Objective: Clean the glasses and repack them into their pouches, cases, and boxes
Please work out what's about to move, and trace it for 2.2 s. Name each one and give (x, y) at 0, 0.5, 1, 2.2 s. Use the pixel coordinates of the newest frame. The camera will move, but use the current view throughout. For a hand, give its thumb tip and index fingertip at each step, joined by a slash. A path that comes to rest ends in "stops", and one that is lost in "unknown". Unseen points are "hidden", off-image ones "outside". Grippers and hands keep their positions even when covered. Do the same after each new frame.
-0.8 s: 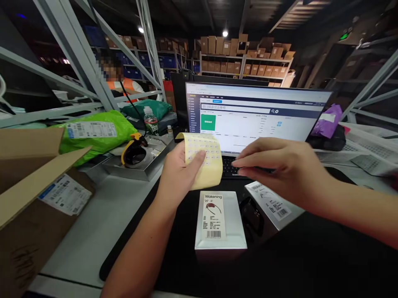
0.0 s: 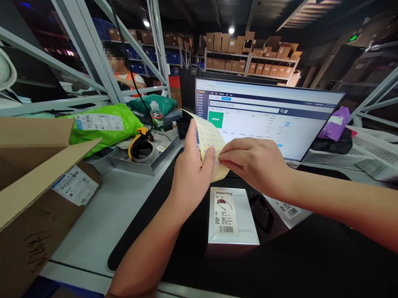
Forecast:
yellow sticker sheet: (211, 147) (210, 150) (207, 164) (195, 161)
left hand: (215, 148)/(195, 119) (215, 149)/(192, 117) (206, 139)/(185, 111) (193, 134)/(178, 103)
right hand: (225, 158)/(221, 165) (224, 158)/(220, 165) (235, 192)/(243, 199) (239, 207)/(243, 217)

